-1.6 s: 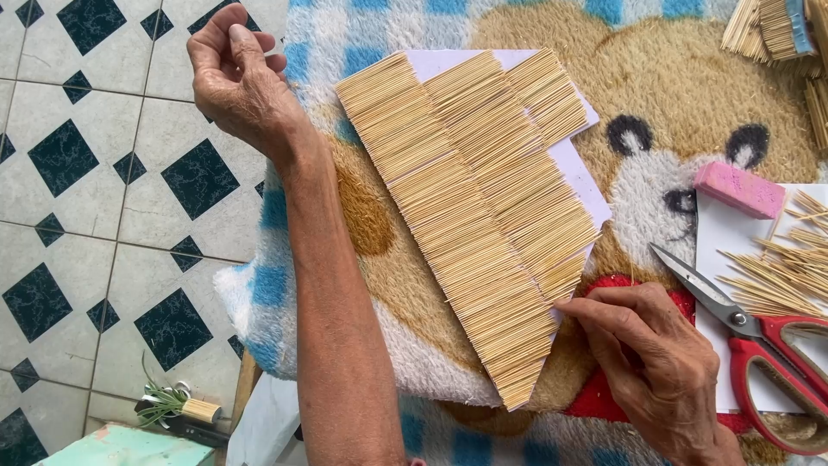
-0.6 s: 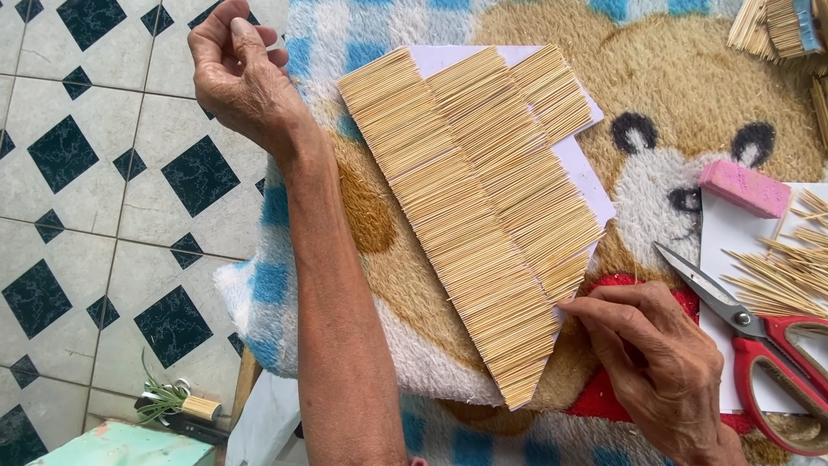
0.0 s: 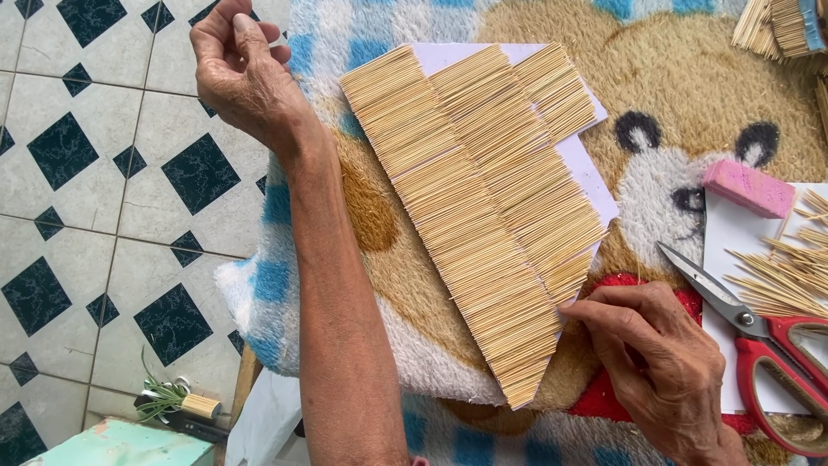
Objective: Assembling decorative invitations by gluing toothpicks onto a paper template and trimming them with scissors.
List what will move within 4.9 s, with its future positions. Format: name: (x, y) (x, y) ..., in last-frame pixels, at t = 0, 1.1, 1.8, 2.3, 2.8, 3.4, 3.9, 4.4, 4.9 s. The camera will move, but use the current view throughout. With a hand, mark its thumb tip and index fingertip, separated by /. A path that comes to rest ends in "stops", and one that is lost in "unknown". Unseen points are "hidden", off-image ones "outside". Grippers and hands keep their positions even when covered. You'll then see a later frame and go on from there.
right hand: (597, 319)/(568, 308) (590, 292)/(581, 280) (600, 294)/(577, 288) (599, 293)/(574, 289) (607, 287)/(600, 278) (584, 293)/(577, 284) (578, 292)/(576, 284) (579, 291)/(609, 253) (577, 287)/(620, 232)

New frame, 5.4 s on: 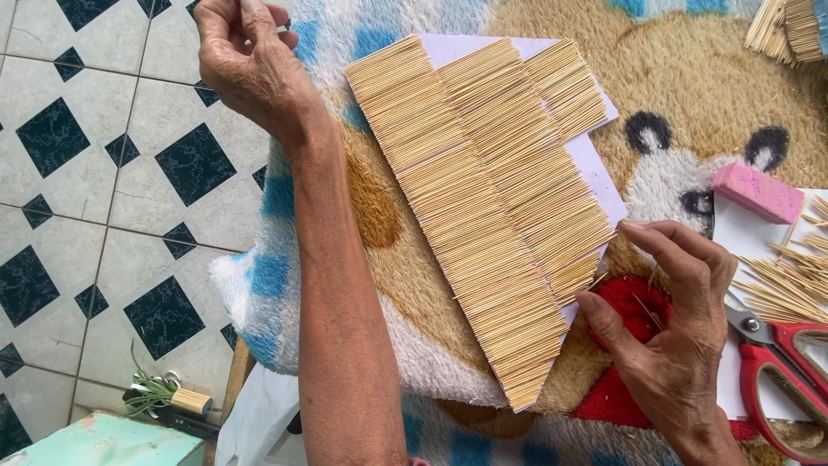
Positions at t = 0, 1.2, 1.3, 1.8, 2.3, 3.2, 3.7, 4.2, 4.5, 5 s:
left hand: outside/(260, 7) (250, 1)/(258, 2) (246, 1)/outside (244, 0)/outside (244, 1)/(256, 6) (243, 2)/(255, 3) (242, 1)/outside (243, 2)/outside outside outside
right hand: (582, 298)/(635, 231) (582, 293)/(631, 230) (579, 294)/(625, 229) (571, 298)/(618, 230) (571, 301)/(616, 234) (598, 308)/(582, 300) (598, 307)/(576, 302) stops

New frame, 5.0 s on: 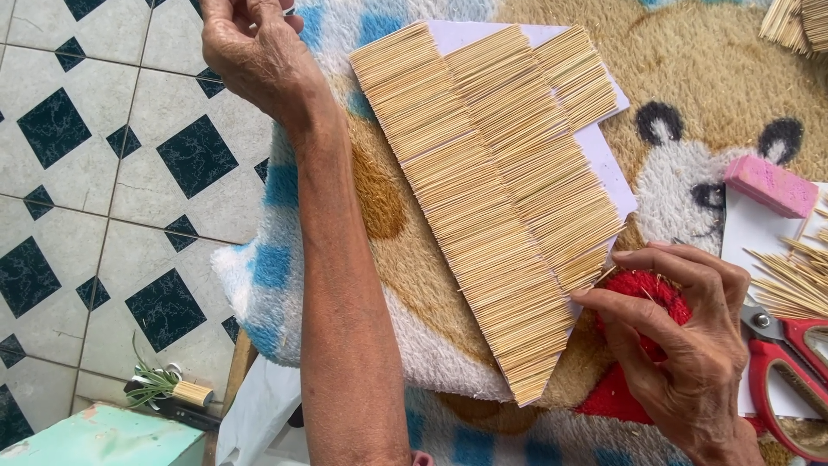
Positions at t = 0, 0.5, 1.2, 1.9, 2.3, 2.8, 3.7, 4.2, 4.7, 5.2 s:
single wooden toothpick: (663, 312) (663, 312) (663, 312) (663, 312) (663, 312) (663, 312) (663, 312) (663, 312) (688, 330) (662, 317)
right hand: (604, 300)/(582, 292) (609, 295)/(601, 286) (608, 293)/(594, 285) (609, 297)/(588, 293) (630, 284)/(618, 275) (628, 280)/(622, 271) (641, 286)/(631, 270) (688, 334)/(694, 318) (693, 333)/(689, 325) (699, 339)/(687, 323)

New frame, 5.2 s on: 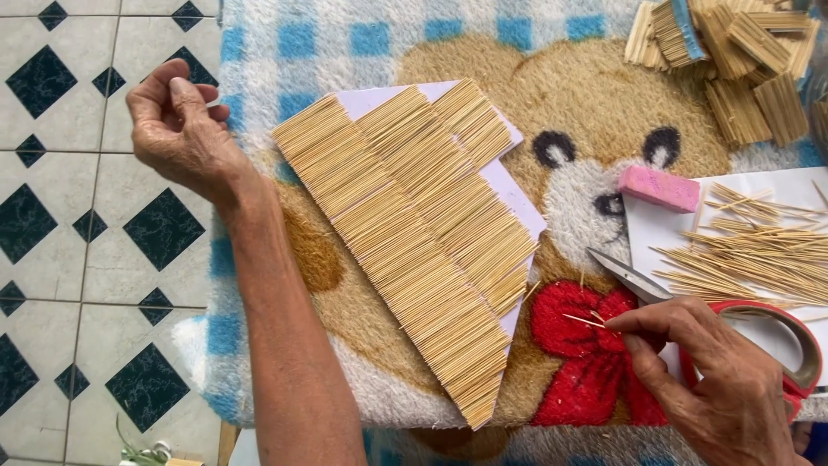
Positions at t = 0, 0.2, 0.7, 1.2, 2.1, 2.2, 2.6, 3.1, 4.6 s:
single wooden toothpick: (593, 322) (592, 320) (551, 324) (541, 323) (545, 321) (546, 320) (552, 308) stops
left hand: (181, 89)/(182, 69) (180, 88)/(184, 74) (176, 87)/(181, 70) (178, 85)/(181, 70) (184, 87)/(185, 70) (183, 88)/(186, 69) (180, 83)/(185, 70) (179, 84)/(186, 72) (177, 86)/(189, 84)
right hand: (627, 338)/(612, 325) (590, 325)/(578, 315) (547, 325)/(552, 319) (536, 319)/(541, 318) (539, 315)/(542, 312) (538, 316)/(544, 315) (554, 302)/(559, 305) stops

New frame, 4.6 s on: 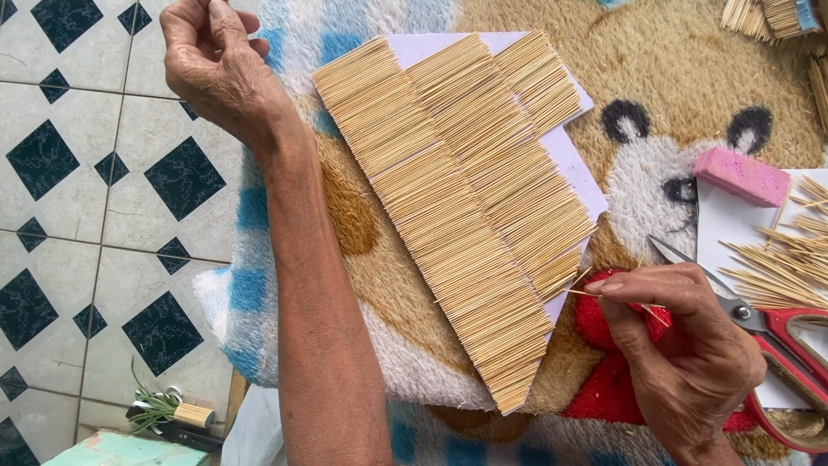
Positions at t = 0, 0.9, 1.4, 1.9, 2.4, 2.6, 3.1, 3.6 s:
single wooden toothpick: (608, 298) (600, 302) (602, 300) (620, 299) (621, 292) (640, 312) (648, 349) (622, 368)
left hand: (215, 6)/(228, 6) (213, 6)/(230, 15) (214, 7)/(229, 9) (214, 5)/(225, 2) (215, 6)/outside (217, 7)/outside (224, 9)/outside (229, 18)/outside
right hand: (607, 290)/(613, 291) (600, 293)/(604, 298) (600, 295)/(602, 297) (616, 291)/(626, 293) (618, 288)/(639, 278) (653, 304)/(659, 297) (673, 366)/(664, 352) (656, 379)/(645, 363)

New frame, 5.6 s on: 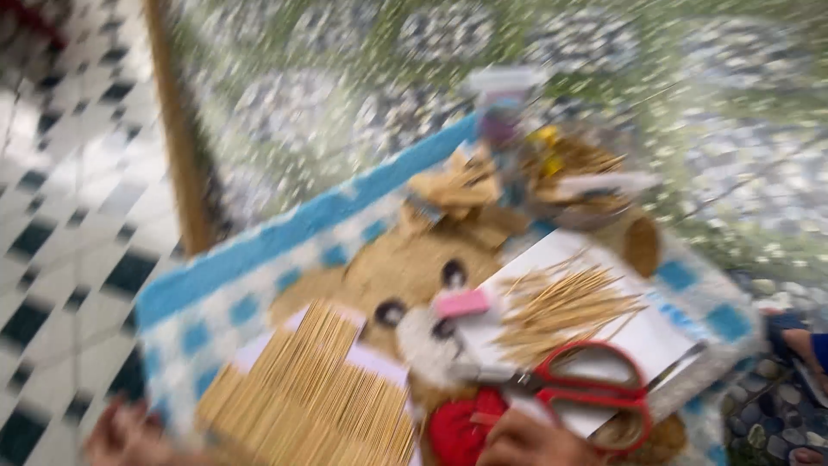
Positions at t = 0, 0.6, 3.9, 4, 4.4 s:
glass mug with purple band: (502, 109) hidden (521, 84) (514, 53) (462, 216)
left hand: (190, 311)/(186, 303) (123, 412)/(126, 397) unknown
right hand: outside/(478, 464) (453, 420)/(441, 417) (551, 97)/(551, 87) (544, 72)/(547, 62) (528, 232)/(512, 218)

